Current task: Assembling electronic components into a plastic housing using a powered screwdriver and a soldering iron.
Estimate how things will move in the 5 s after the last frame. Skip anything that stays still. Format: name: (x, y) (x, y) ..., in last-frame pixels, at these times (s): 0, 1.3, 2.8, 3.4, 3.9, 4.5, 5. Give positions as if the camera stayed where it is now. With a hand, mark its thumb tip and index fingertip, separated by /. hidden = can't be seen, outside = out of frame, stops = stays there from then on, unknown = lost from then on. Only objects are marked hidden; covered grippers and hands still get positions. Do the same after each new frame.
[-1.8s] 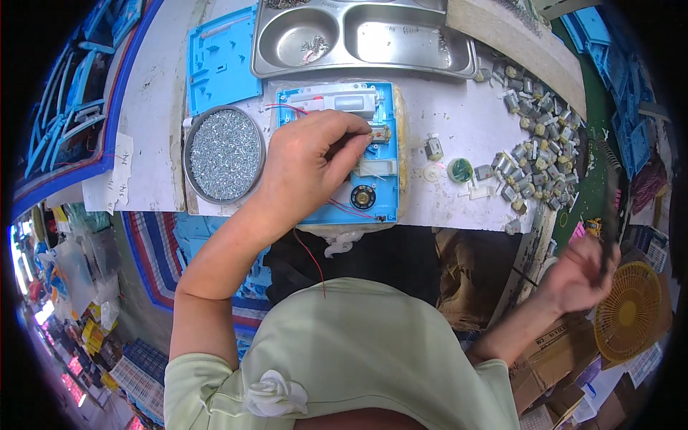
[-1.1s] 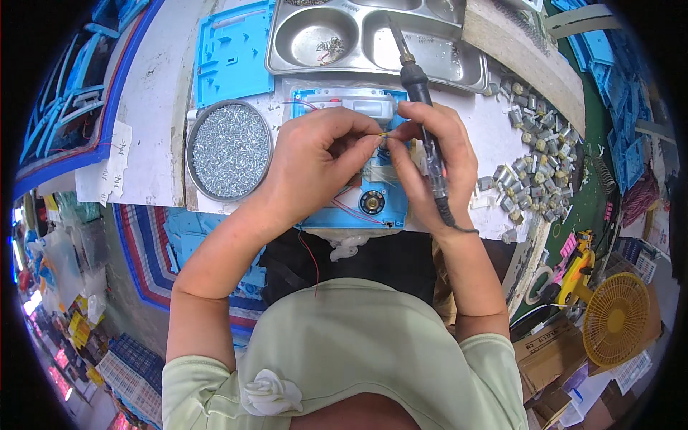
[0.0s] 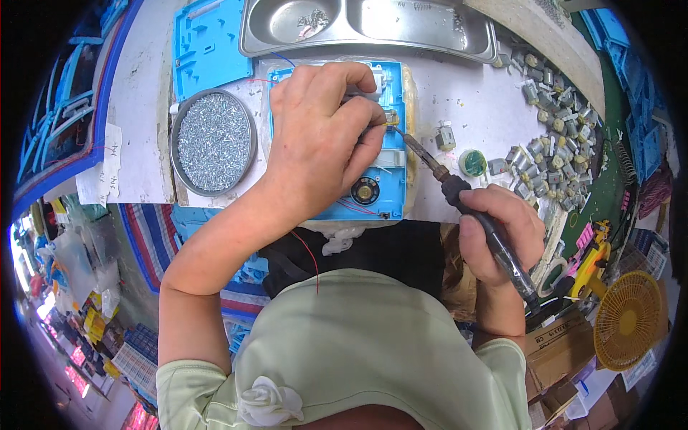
right hand: (458, 213)/(470, 193) (456, 211)/(467, 192) (465, 201)/(479, 181) (454, 196)/(465, 182) stops

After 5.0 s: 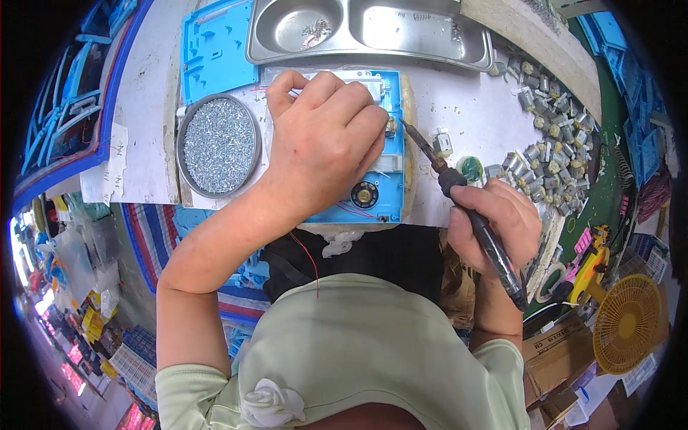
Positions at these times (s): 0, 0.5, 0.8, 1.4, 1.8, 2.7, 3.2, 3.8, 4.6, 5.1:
black soldering iron: (469, 205) (480, 191) (429, 105) (401, 87) (437, 113) (426, 179) (431, 178) (436, 180) (429, 173) (429, 173)
red and blue wire pair: hidden hidden hidden (350, 97) (350, 114) (335, 111) stops
left hand: (371, 128)/(378, 119) (307, 130)/(308, 116) (352, 118)/(346, 115) (341, 116)/(341, 110) (339, 120)/(331, 114) (331, 117)/(321, 111) stops
right hand: (453, 200)/(461, 186) (464, 190)/(480, 172) (392, 142)/(413, 75) (361, 102)/(369, 43) (398, 121)/(415, 79) (409, 179)/(417, 160) (417, 180)/(414, 171) (422, 181)/(421, 166) (413, 171)/(409, 154) (414, 169)/(408, 153)

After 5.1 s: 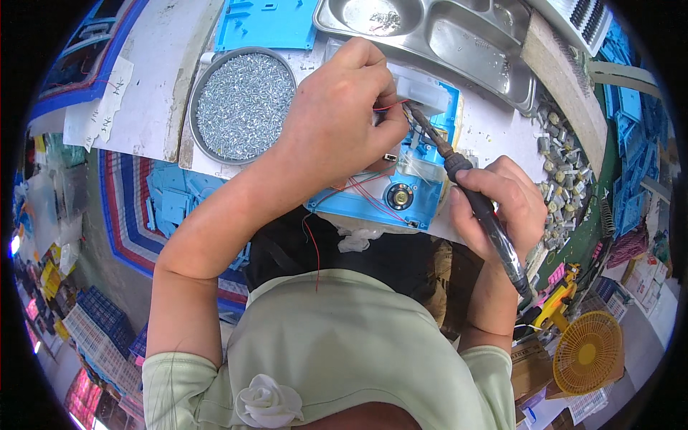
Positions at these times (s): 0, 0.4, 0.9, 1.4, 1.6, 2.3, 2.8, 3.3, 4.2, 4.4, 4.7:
black soldering iron: (473, 192) (475, 195) (480, 203) (520, 213) (521, 208) (465, 147) (509, 249) (479, 249) (493, 252) stops
left hand: (389, 109)/(381, 101) (391, 106)/(381, 100) (389, 108)/(378, 100) (401, 158)/(411, 138) (404, 171)/(416, 163) (408, 153)/(407, 146) (391, 178)/(399, 170) (391, 176)/(398, 169) (388, 176)/(396, 169) (389, 179)/(398, 173) (385, 181)/(397, 175)
right hand: (455, 184)/(465, 172) (455, 187)/(467, 176) (463, 194)/(477, 185) (505, 215)/(529, 207) (506, 210)/(531, 202) (434, 155)/(459, 114) (504, 262)/(518, 241) (467, 248)/(475, 235) (480, 253)/(493, 233) stops

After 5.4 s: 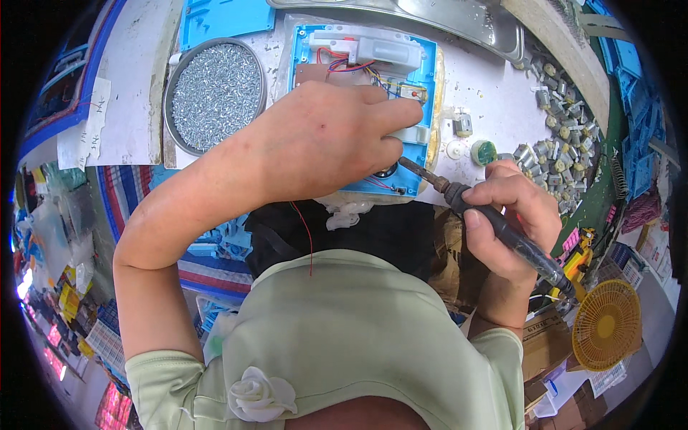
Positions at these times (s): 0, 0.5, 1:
black soldering iron: (485, 217) (496, 227) (502, 222)
right hand: (462, 211)/(472, 193) (477, 223)/(490, 206) (485, 224)/(499, 202)

